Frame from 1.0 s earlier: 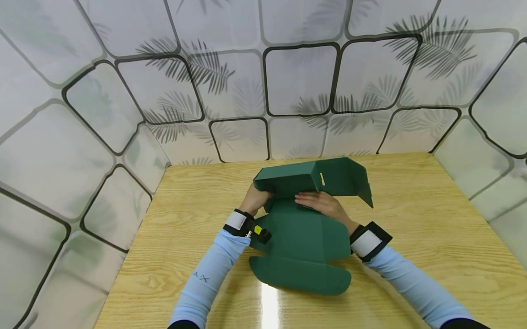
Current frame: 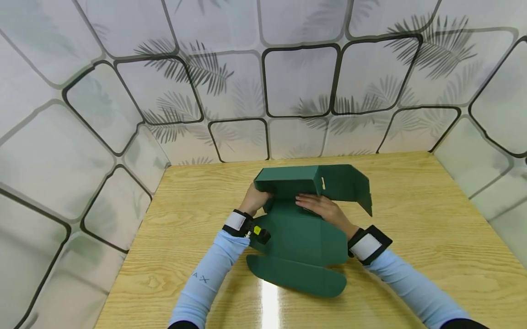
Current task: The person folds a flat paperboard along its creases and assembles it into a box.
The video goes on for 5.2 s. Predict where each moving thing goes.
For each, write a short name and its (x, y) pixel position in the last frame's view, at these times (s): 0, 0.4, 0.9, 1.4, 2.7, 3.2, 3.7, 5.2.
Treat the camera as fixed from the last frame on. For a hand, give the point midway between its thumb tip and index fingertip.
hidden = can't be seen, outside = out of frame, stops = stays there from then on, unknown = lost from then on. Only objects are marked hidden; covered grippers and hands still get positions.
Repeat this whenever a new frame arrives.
right hand: (303, 201) (313, 203) (334, 183) unknown

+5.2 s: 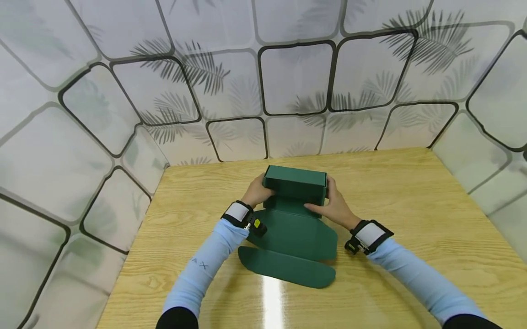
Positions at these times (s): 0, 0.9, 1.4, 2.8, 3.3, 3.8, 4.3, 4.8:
green paperboard box: (291, 222) (271, 244) (274, 241) (292, 196) (295, 194) (298, 192) stops
left hand: (275, 184) (293, 205) (305, 205) (260, 183) (268, 182) (272, 179) stops
right hand: (313, 189) (292, 228) (298, 229) (307, 219) (299, 231) (304, 218) (344, 145) (323, 163)

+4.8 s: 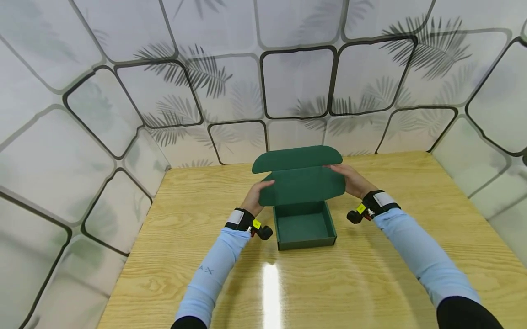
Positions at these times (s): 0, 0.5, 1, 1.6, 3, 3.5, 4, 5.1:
green paperboard box: (301, 196) (301, 197) (301, 197) (302, 197) (302, 208) (304, 220) (301, 226) (301, 208)
left hand: (276, 180) (280, 179) (283, 181) (281, 183) (284, 193) (292, 218) (283, 218) unknown
right hand: (324, 166) (323, 171) (321, 171) (319, 172) (319, 186) (315, 214) (315, 222) (337, 170)

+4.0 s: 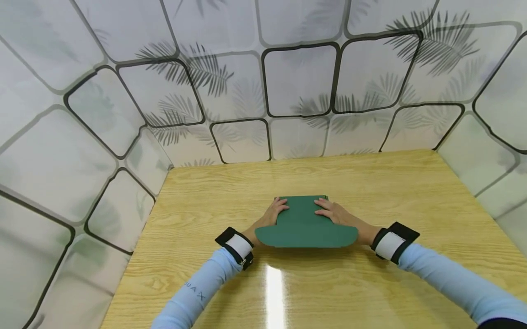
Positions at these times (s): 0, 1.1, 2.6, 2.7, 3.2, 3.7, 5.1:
green paperboard box: (304, 225) (304, 208) (303, 210) (304, 210) (302, 210) (303, 211) (305, 198)
right hand: (317, 221) (340, 169) (298, 193) (301, 193) (309, 194) (339, 179) (329, 188)

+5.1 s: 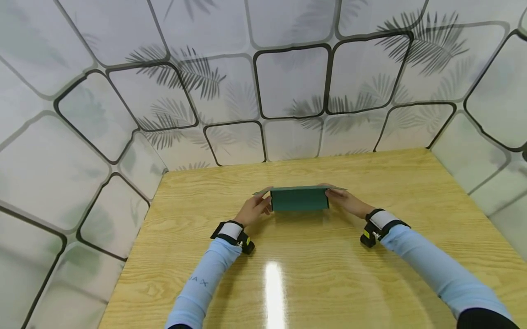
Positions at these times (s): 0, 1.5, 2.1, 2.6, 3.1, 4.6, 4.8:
left hand: (271, 192) (257, 179) (258, 188) (268, 189) (268, 190) (269, 197) (269, 196)
right hand: (324, 189) (337, 174) (333, 179) (324, 169) (321, 169) (321, 180) (321, 181)

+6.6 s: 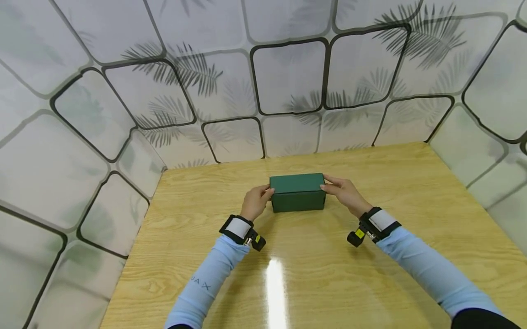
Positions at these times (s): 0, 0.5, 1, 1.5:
left hand: (272, 186) (273, 186) (272, 183) (280, 199)
right hand: (322, 180) (325, 179) (321, 182) (318, 196)

